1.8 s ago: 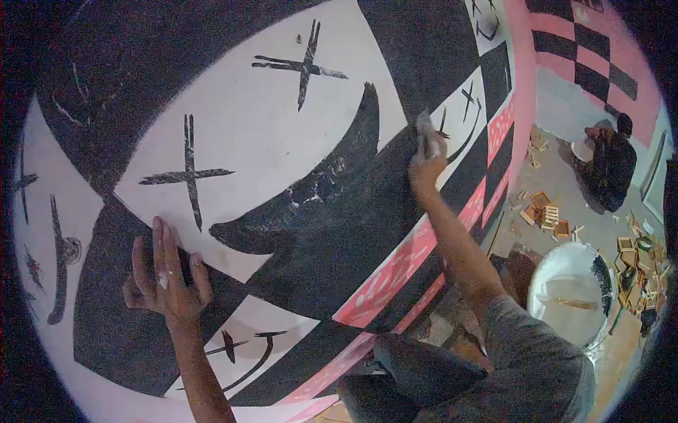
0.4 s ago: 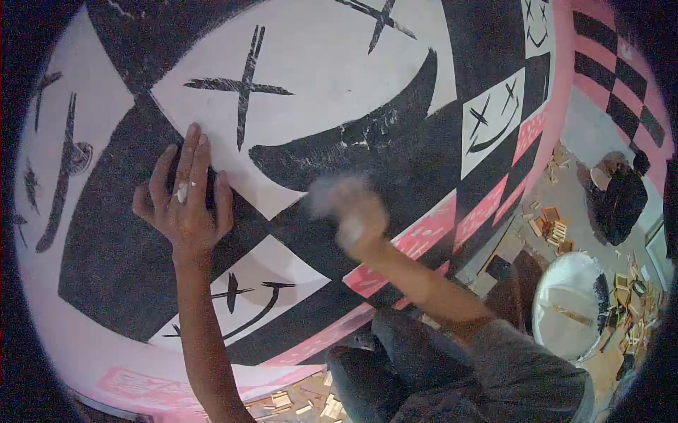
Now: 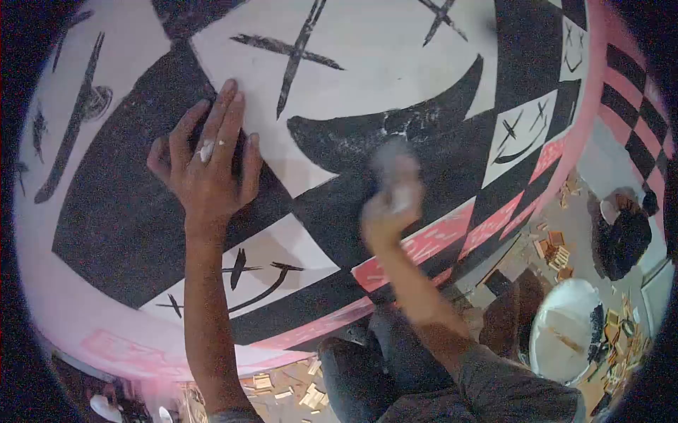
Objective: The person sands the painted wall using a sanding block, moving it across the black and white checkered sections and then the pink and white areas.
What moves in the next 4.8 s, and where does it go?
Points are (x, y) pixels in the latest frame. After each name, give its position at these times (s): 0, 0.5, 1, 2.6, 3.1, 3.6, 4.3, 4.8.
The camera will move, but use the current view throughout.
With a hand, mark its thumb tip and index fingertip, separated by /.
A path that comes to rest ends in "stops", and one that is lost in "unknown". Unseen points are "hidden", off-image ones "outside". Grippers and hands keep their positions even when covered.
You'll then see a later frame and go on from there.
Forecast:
grey sandpaper pad: (390, 157) (427, 143) (457, 158) (320, 220) (475, 161) (423, 187) (427, 179) (327, 254)
right hand: (378, 187)/(387, 170) (403, 170)/(414, 156) (435, 176)/(440, 162) (330, 244)/(329, 224) (460, 181)/(464, 171) (425, 196)/(422, 191) (426, 187)/(423, 177) (347, 262)/(335, 255)

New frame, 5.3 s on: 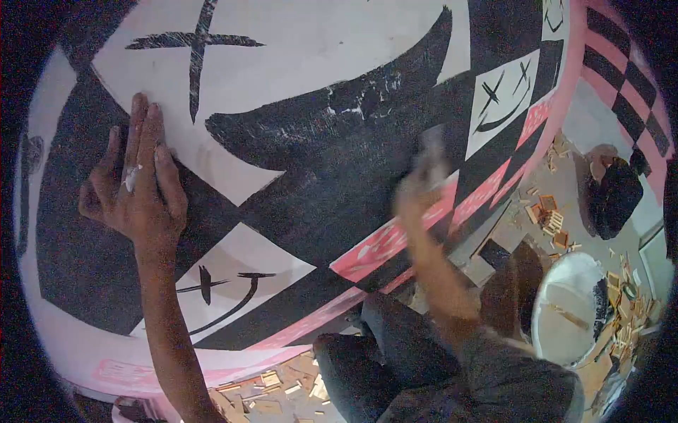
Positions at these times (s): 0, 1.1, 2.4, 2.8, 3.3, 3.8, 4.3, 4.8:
grey sandpaper pad: (432, 144) (405, 180) (471, 155) (416, 132) (453, 64) (477, 124) (470, 160) (471, 101)
right hand: (415, 165)/(421, 153) (413, 193)/(411, 180) (462, 160)/(464, 154) (423, 156)/(426, 139) (451, 92)/(459, 82) (466, 129)/(469, 131) (466, 158)/(468, 156) (466, 126)/(475, 113)

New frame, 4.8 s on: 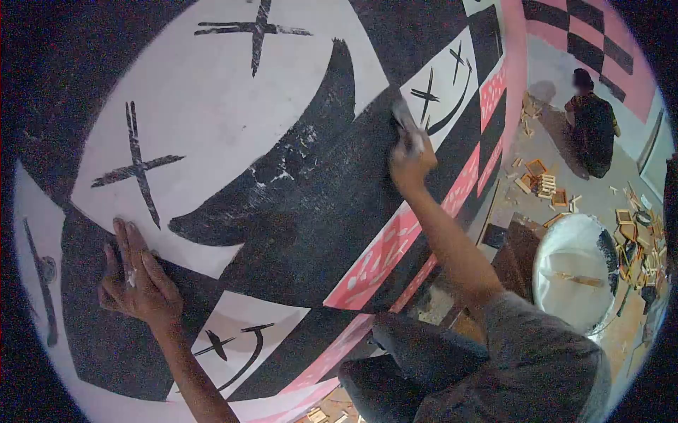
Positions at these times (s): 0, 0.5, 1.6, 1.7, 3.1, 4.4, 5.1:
grey sandpaper pad: (403, 113) (367, 113) (421, 185) (403, 178) (297, 284) (357, 312) (360, 348)
left hand: (138, 252)/(128, 223) (140, 251)/(128, 223) (140, 252)/(130, 224) (140, 251)/(131, 223) (145, 249)/(133, 222) (245, 335)/(234, 321) (366, 353)/(370, 351)
right hand: (405, 140)/(410, 124) (365, 141)/(368, 128) (414, 202)/(417, 185) (392, 203)/(396, 186) (310, 296)/(306, 281) (363, 313)/(361, 304) (371, 363)/(353, 351)

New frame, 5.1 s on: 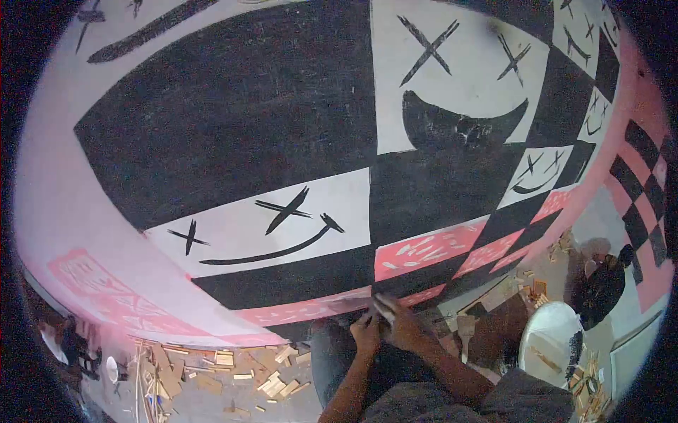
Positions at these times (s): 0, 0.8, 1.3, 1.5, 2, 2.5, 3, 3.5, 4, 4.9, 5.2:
grey sandpaper pad: (379, 305) (369, 162) (444, 165) (386, 169) (367, 229) (445, 228) (490, 232) (422, 234) (433, 231) (432, 268) (430, 282)
left hand: (378, 313)/(378, 314) (375, 314)/(350, 300) (376, 318)/(366, 311) (377, 320)/(365, 312) (389, 323)/(375, 310) (382, 319)/(367, 309) (376, 314)/(361, 308) (376, 314)/(359, 302) (375, 311)/(354, 300) (409, 318)/(401, 300) (418, 296)/(413, 284)
right hand: (382, 322)/(379, 300) (369, 185)/(372, 165) (422, 173)/(434, 158) (395, 191)/(394, 166) (367, 243)/(366, 232) (428, 233)/(436, 222) (475, 234)/(489, 225) (403, 243)/(420, 228) (418, 241)/(440, 224) (437, 270)/(434, 265) (435, 287)/(435, 279)

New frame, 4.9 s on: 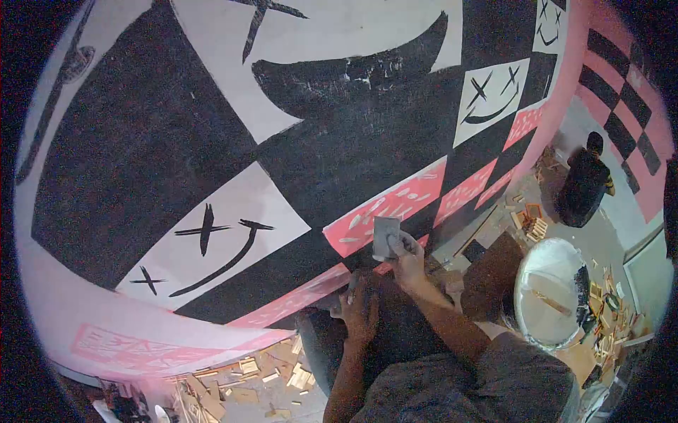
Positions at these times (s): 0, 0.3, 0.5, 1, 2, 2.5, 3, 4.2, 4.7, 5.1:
grey sandpaper pad: (386, 237) (386, 253) (402, 261) (425, 268) (416, 268) (420, 271) (424, 284) (438, 272) (440, 255) (447, 209)
left hand: (376, 297)/(362, 279) (378, 271)/(371, 259) (400, 272)/(400, 266) (419, 273)/(419, 269) (415, 272)/(411, 265) (417, 277)/(416, 279) (415, 275)/(414, 276) (431, 284)/(425, 278) (430, 293)/(423, 272) (388, 282)/(377, 264)
right hand: (392, 238)/(388, 232) (393, 258)/(393, 248) (410, 271)/(409, 264) (431, 276)/(429, 266) (427, 271)/(426, 269) (440, 265)/(438, 265) (434, 297)/(425, 282) (441, 264)/(456, 249) (427, 255)/(435, 245) (436, 207)/(444, 198)

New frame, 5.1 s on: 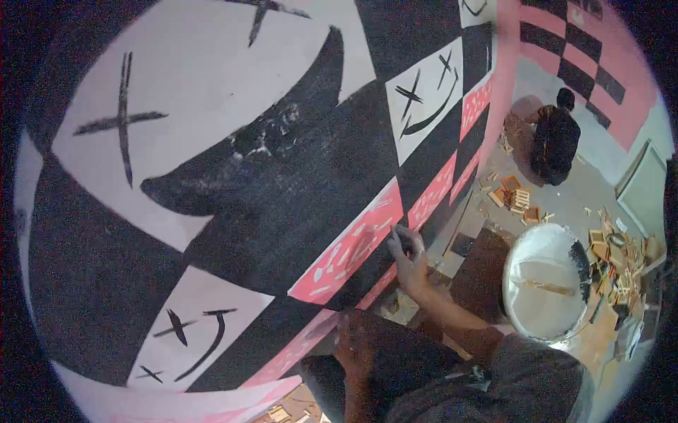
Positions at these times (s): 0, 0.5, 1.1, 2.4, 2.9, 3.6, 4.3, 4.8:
grey sandpaper pad: (406, 239) (375, 198) (393, 181) (390, 185) (396, 176) (395, 181) (399, 174) (388, 186)
left hand: (363, 330)/(348, 316) (324, 339)/(312, 332) (310, 345)/(298, 338) (306, 353)/(292, 343) (314, 352)/(293, 344) (311, 350)/(291, 341) (316, 347)/(296, 339) (317, 351)/(298, 343)
right hand: (393, 241)/(400, 228) (370, 198)/(377, 189) (381, 188)/(390, 179) (380, 190)/(389, 180) (384, 180)/(394, 170) (381, 186)/(392, 175) (388, 180)/(395, 172) (373, 189)/(389, 180)

